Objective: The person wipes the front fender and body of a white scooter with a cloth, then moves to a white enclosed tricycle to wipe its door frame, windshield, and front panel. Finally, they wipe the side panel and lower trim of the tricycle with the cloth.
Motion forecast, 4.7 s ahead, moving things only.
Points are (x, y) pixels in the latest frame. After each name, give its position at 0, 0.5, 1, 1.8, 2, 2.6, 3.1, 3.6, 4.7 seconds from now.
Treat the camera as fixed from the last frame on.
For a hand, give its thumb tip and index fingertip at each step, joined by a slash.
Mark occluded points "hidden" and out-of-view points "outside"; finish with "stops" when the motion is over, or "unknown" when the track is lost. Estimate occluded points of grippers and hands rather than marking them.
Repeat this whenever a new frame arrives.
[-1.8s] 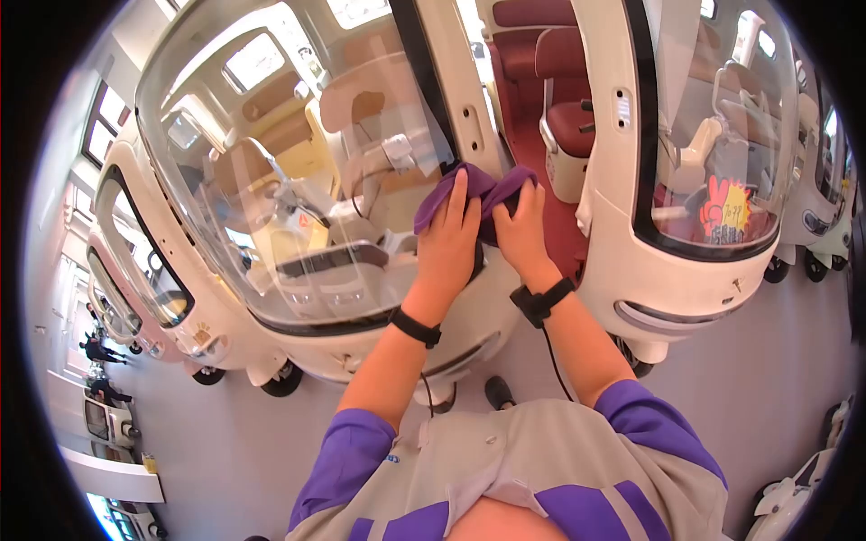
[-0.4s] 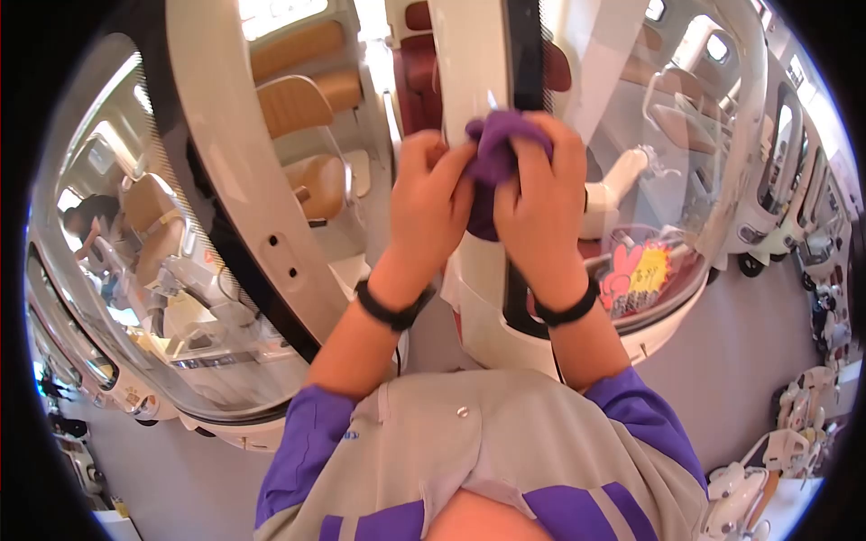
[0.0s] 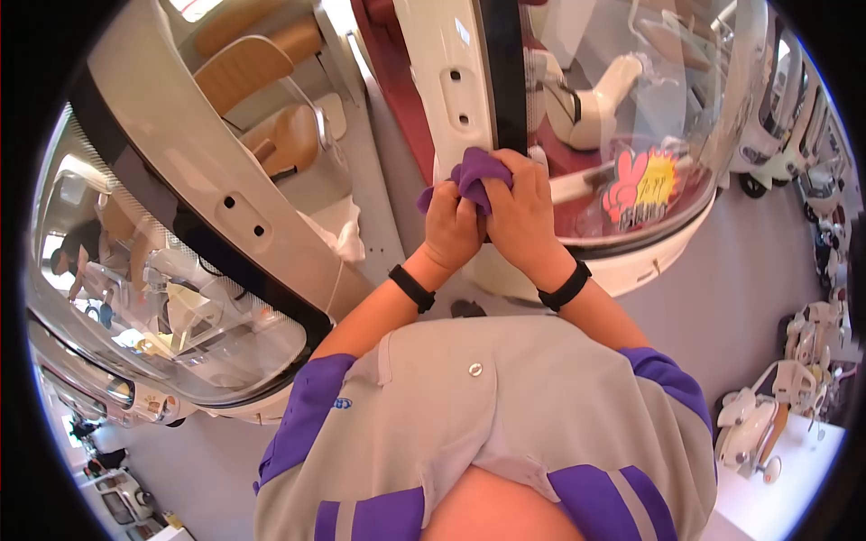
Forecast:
purple cloth: (476, 177) (507, 160) (534, 259) (616, 271) (649, 256) (636, 263) (504, 259) (575, 267) (666, 263)
left hand: (482, 203)/(478, 181) (496, 191)/(497, 161) (533, 281)/(543, 262) (603, 290)/(610, 285) (638, 281)/(641, 276) (624, 279)/(638, 268) (494, 272)/(504, 258) (562, 284)/(571, 277) (664, 297)/(668, 290)
right hand: (484, 193)/(478, 168) (524, 191)/(521, 163) (546, 284)/(546, 269) (626, 289)/(629, 273) (651, 275)/(656, 258) (638, 279)/(648, 257) (518, 282)/(511, 271) (581, 288)/(582, 272) (665, 272)/(672, 264)

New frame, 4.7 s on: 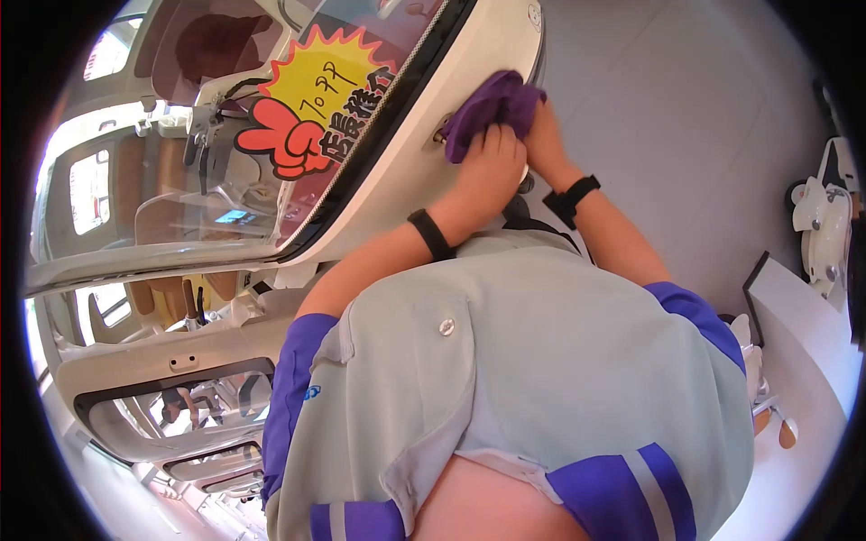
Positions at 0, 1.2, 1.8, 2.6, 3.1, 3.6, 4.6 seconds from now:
purple cloth: (492, 108) (548, 104) (440, 200) (305, 278) (255, 277) (210, 270) (286, 269)
left hand: (510, 160)/(511, 146) (488, 201)/(488, 187) (389, 258)/(390, 244) (285, 269)/(283, 266) (259, 278)/(253, 270) (234, 275)/(215, 275) (287, 271)/(273, 268)
right hand: (511, 116)/(517, 96) (546, 141)/(550, 115) (457, 161)/(470, 139) (315, 277)/(299, 279) (263, 294)/(239, 295) (213, 283)/(189, 283) (296, 276)/(268, 275)

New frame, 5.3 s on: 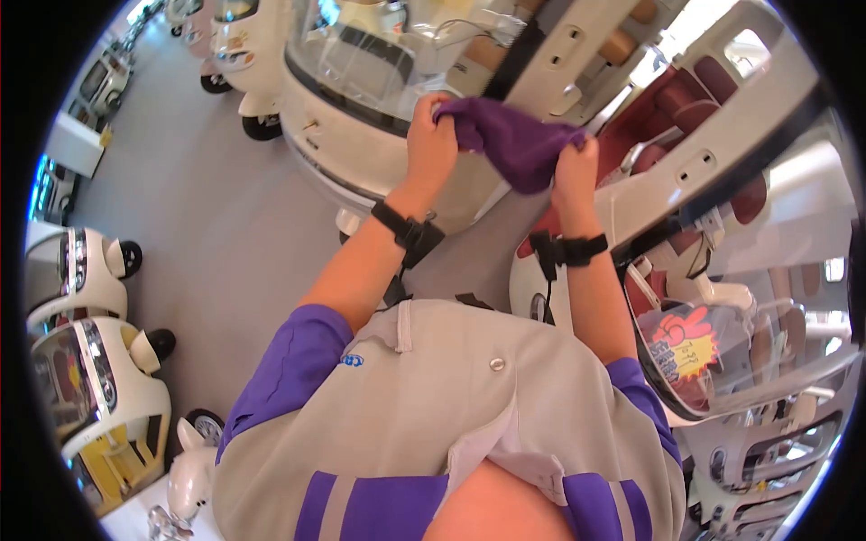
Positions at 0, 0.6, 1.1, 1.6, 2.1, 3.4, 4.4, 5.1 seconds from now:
purple cloth: (514, 141) (356, 108) (338, 109) (284, 82) (282, 83) outside outside hidden
left hand: (451, 113)/(454, 104) (311, 114)/(312, 107) (306, 94)/(311, 94) (272, 72)/(275, 71) (274, 104)/(278, 80) outside outside unknown
right hand: (561, 136)/(568, 129) (356, 104)/(349, 91) (347, 126)/(334, 115) (289, 86)/(281, 83) (286, 84)/(283, 72) outside outside unknown

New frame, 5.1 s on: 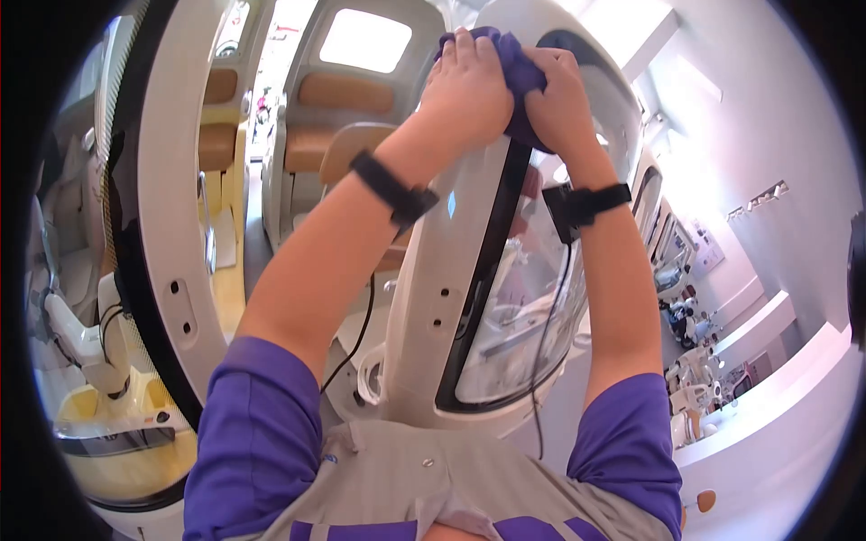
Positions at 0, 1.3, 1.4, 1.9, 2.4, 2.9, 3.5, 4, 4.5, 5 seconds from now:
purple cloth: (506, 74) (420, 402) (414, 422) (292, 484) (157, 530) (226, 493) (230, 410) (218, 401) (183, 334) (199, 435)
left hand: (496, 87)/(479, 38) (409, 407)/(409, 389) (394, 429)/(395, 415) (261, 509)/(254, 509) outside (222, 511)/(213, 498) (235, 452)/(231, 437) (230, 440)/(218, 424) (202, 391)/(189, 370) (227, 467)/(219, 461)
right hand: (534, 83)/(517, 46) (437, 410)/(426, 392) (431, 424)/(418, 408) (309, 452)/(299, 436) (165, 539)/(153, 540) (238, 494)/(223, 495) (240, 416)/(231, 397) (222, 394)/(216, 381) (191, 336)/(183, 319) (208, 436)/(192, 432)

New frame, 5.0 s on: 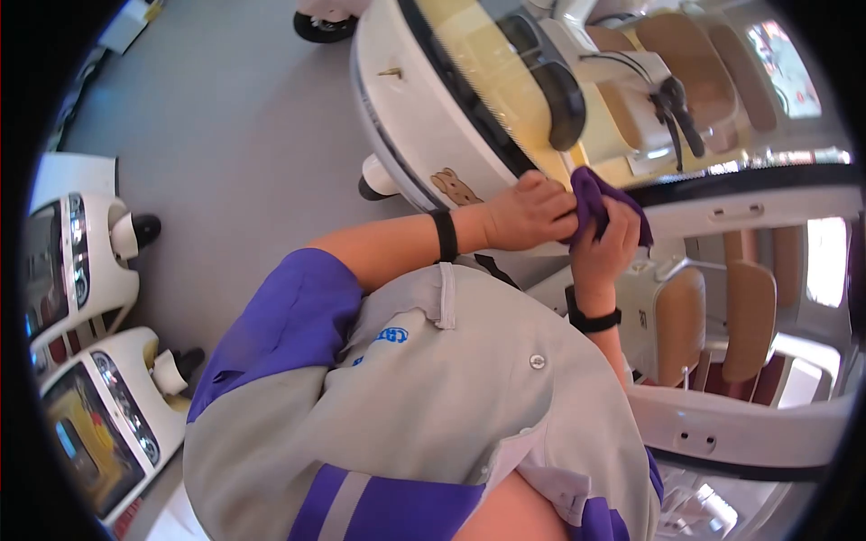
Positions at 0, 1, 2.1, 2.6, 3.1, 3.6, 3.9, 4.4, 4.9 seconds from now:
purple cloth: (598, 203) (415, 36) (362, 51) outside (368, 85) (495, 215) (569, 224) (624, 224) (686, 212)
left hand: (556, 228)/(568, 223) (394, 34)/(394, 33) (371, 66)/(371, 37) outside (390, 128)/(393, 99) (475, 240)/(502, 234) (546, 263)/(579, 261) (604, 251)/(636, 257) (666, 242)/(697, 248)
right hand: (594, 211)/(604, 196) (406, 51)/(401, 24) (366, 42)/(370, 45) outside (350, 119)/(357, 104) (507, 255)/(513, 250) (546, 260)/(564, 256) (588, 246)/(613, 252) (658, 238)/(677, 240)

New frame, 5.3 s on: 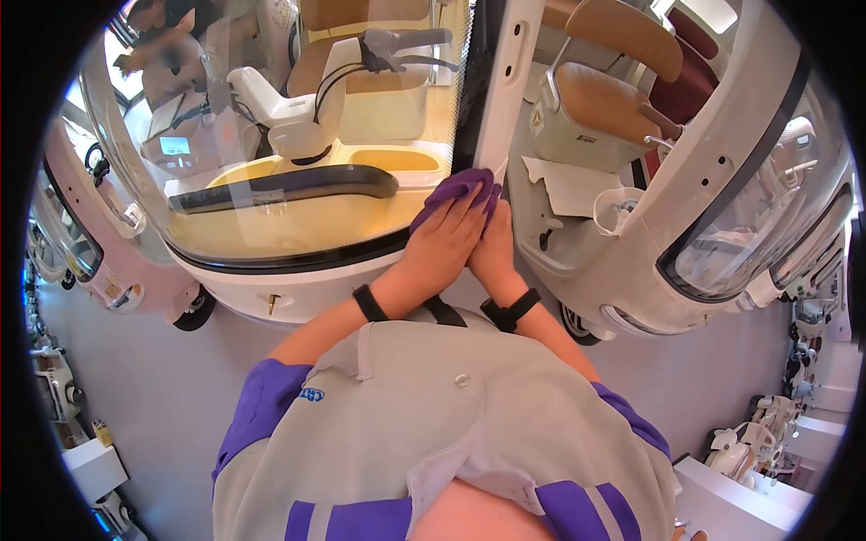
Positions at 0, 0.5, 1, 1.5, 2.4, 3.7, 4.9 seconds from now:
purple cloth: (460, 196) (447, 142) (354, 25) outside outside (458, 333) outside
left hand: (469, 238)/(485, 204) (455, 191)/(458, 157) (381, 45)/outside unknown
right hand: (464, 216)/(478, 195) (465, 174)/(474, 131) (395, 52)/outside outside outside (483, 352)/(483, 337) outside

